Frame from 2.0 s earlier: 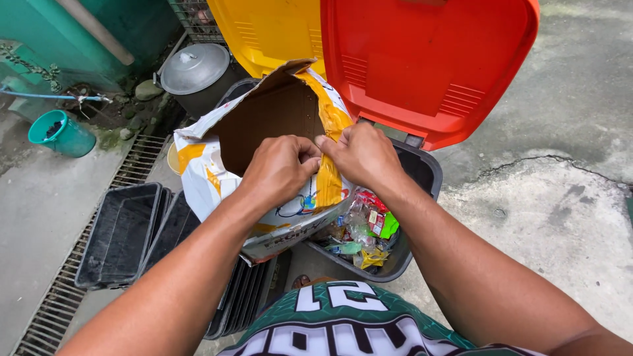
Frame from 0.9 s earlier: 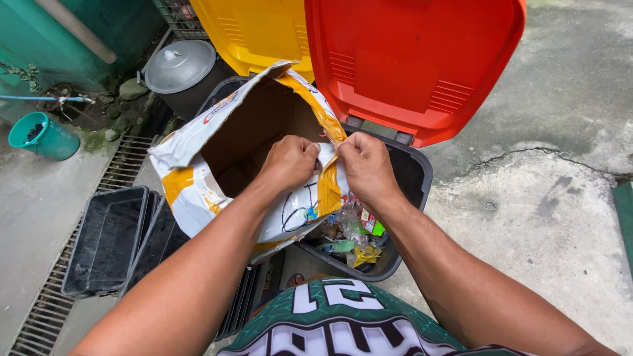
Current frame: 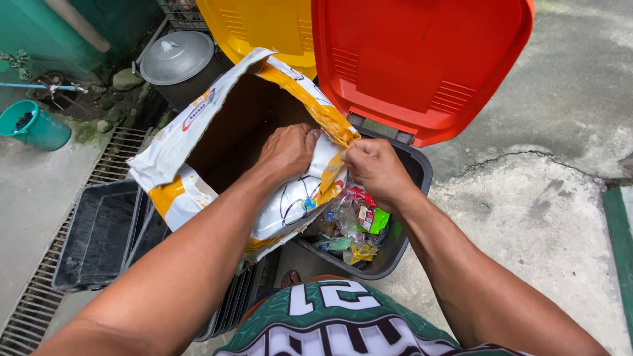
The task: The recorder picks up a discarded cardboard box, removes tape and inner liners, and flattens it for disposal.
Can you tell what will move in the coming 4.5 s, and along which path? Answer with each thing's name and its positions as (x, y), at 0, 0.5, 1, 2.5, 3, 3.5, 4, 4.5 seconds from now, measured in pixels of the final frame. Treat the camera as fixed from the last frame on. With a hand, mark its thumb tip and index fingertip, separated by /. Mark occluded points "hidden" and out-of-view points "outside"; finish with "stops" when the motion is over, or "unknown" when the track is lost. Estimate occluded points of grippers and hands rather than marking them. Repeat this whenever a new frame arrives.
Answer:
white cardboard box: (242, 156) (248, 160) (247, 153) (232, 140) (235, 135) (233, 140) (249, 142) (251, 146)
long yellow tape with white paper scraps: (338, 143) (334, 144) (329, 128) (359, 101) (343, 116) (315, 138) (320, 154) (342, 142)
left hand: (315, 130)/(308, 140) (318, 134)/(314, 151) (306, 122)/(299, 137) (248, 129)/(232, 143) (247, 120)/(234, 124) (297, 121)/(272, 115) (291, 132)/(268, 114) (286, 147)/(279, 145)
right hand: (344, 153)/(350, 169) (320, 175)/(332, 181) (338, 134)/(340, 145) (418, 97)/(424, 117) (354, 145)/(349, 150) (335, 147)/(339, 152) (343, 136)/(330, 139) (359, 134)/(347, 140)

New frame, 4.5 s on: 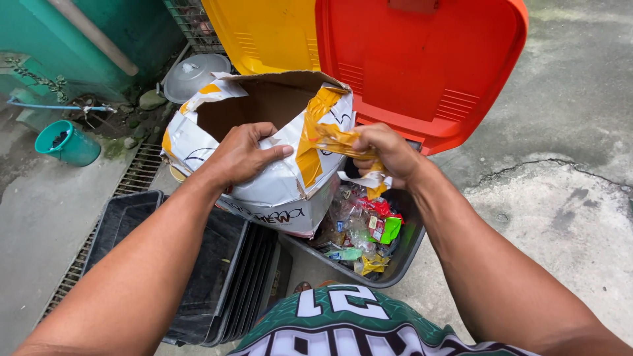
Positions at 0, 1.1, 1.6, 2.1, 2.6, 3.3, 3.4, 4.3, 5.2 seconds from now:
white cardboard box: (257, 150) (242, 141) (218, 140) (199, 137) (194, 136) (186, 123) (188, 126) (225, 153) (240, 150)
long yellow tape with white paper scraps: (344, 146) (321, 123) (323, 145) (322, 169) (360, 132) (390, 141) (356, 147) (327, 127) (339, 136)
left hand: (291, 151)/(284, 149) (304, 149)/(295, 144) (287, 141)/(280, 142) (265, 141)/(266, 143) (247, 150)/(250, 153) (243, 125)/(244, 129) (253, 124)/(248, 127) (271, 149)/(265, 141) (289, 100)/(284, 110)
right hand: (361, 138)/(349, 145) (303, 134)/(325, 108) (324, 125)/(320, 132) (317, 121)/(301, 127) (346, 97)/(347, 107) (410, 118)/(410, 103) (385, 122)/(378, 118) (318, 93)/(319, 85) (330, 89)/(333, 107)

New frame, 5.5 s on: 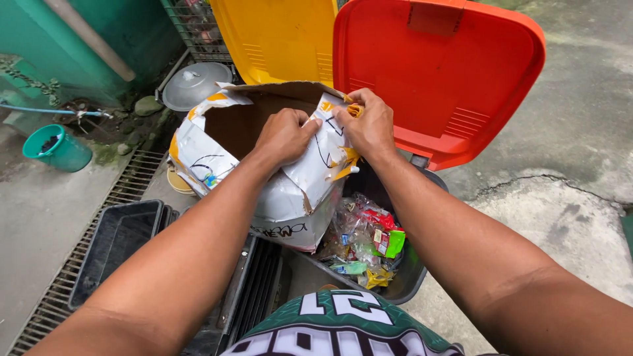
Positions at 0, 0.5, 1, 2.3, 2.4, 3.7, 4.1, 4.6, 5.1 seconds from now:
white cardboard box: (265, 166) (260, 162) (258, 164) (258, 164) (258, 164) (258, 164) (258, 164) (258, 164) (241, 159)
long yellow tape with white paper scraps: (351, 143) (331, 162) (349, 155) (318, 107) (301, 109) (269, 112) (165, 99) (218, 117) hidden
left hand: (320, 122)/(311, 131) (315, 117)/(309, 125) (324, 117)/(327, 100) (310, 104)/(301, 94) (306, 106)/(300, 93) (227, 62)/(238, 52) (145, 88)/(144, 67) (180, 80)/(178, 79) (272, 180)/(269, 152)
right hand: (338, 110)/(346, 102) (325, 129)/(330, 126) (333, 118)/(328, 97) (348, 78)/(326, 71) (292, 111)/(300, 82) (313, 103)/(318, 94) (303, 117)/(307, 121) (290, 128)/(300, 129) (306, 100)/(302, 109)

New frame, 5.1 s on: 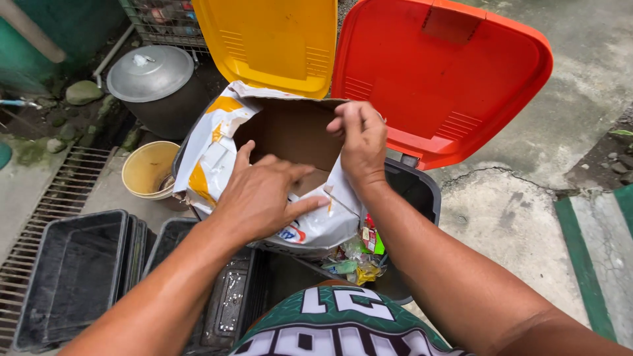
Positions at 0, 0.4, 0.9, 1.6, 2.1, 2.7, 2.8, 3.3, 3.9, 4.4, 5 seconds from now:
white cardboard box: (269, 168) (276, 150) (298, 132) (279, 154) (278, 170) (257, 176) (252, 176) (227, 196) (193, 203) (248, 121) (233, 149)
short yellow tape strip: hidden (373, 171) (429, 85) (404, 98) (389, 133) (338, 182) (349, 191) (343, 191) hidden hidden hidden
left hand: (322, 193)/(311, 162) (232, 64)/(215, 98) (183, 95)/(228, 89) (222, 116)/(187, 107) (332, 163)/(302, 110) (293, 133)/(258, 106) (283, 133)/(247, 106) (207, 171)/(172, 141) (75, 202)/(83, 181) (150, 106)/(174, 117) (101, 190)/(169, 188)
right hand: (345, 106)/(336, 114) (401, 149)/(394, 158) (424, 137)/(387, 141) (344, 187)/(367, 169) (380, 151)/(395, 118) (357, 201)/(353, 205) (367, 200)/(366, 205) (359, 176)/(361, 179) (296, 157)/(275, 178) (318, 85)/(318, 92) (317, 160)/(325, 107)

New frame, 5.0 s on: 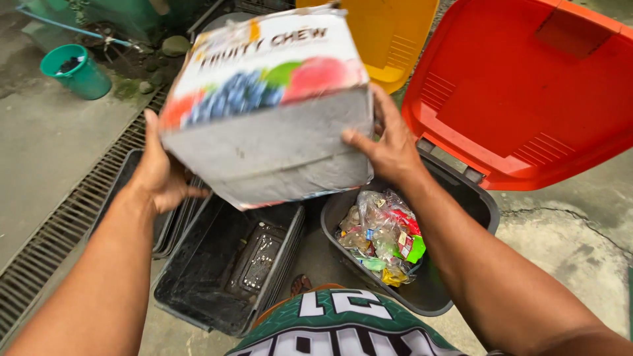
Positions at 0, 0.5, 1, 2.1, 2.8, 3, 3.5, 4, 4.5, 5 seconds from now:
white cardboard box: (269, 109) (260, 150) (247, 163) (237, 167) (261, 160) (260, 163) (254, 171) (249, 163) stops
clear tape strip: hidden hidden (291, 194) (267, 213) (323, 235) (320, 233) (322, 219) (337, 237) (296, 213) (296, 207)
left hand: (144, 112)/(204, 132) (197, 224)/(201, 227) (208, 155)/(172, 131) (208, 128)/(201, 107) (242, 124)/(239, 105) (245, 112)/(236, 98) (273, 194)/(280, 158) (264, 197)/(266, 155) (281, 194)/(273, 167) (281, 193)/(263, 164)
right hand: (344, 134)/(366, 84) (285, 201)/(241, 165) (257, 90)/(269, 92) (251, 162)/(260, 175) (352, 271)/(365, 278) (337, 256)/(349, 260) (323, 249)/(350, 229) (379, 268)/(371, 268) (293, 198)/(293, 206) (283, 194)/(287, 209)

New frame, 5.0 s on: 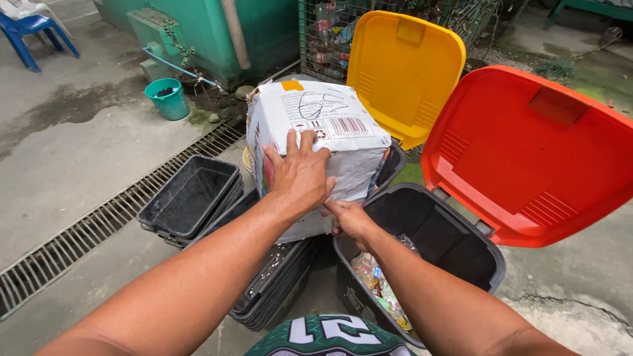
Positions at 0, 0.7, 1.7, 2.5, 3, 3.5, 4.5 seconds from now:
white cardboard box: (316, 153) (327, 156) (265, 162) (243, 152) (243, 161) (245, 174) (253, 186)
clear tape strip: (332, 216) (340, 218) (289, 162) (313, 175) (449, 213) (393, 178) hidden
left hand: (333, 183)/(324, 158) (352, 156)/(324, 140) (237, 91)/(218, 92) (190, 82)/(180, 88) (182, 107)/(173, 122) (178, 118)/(168, 131) (194, 120)/(186, 134)
right hand: (325, 201)/(324, 216) (329, 194)/(327, 200) (293, 168)/(292, 173) (345, 185)/(337, 199) (500, 224)/(487, 230) (415, 161)/(410, 165) (257, 149)/(267, 151)

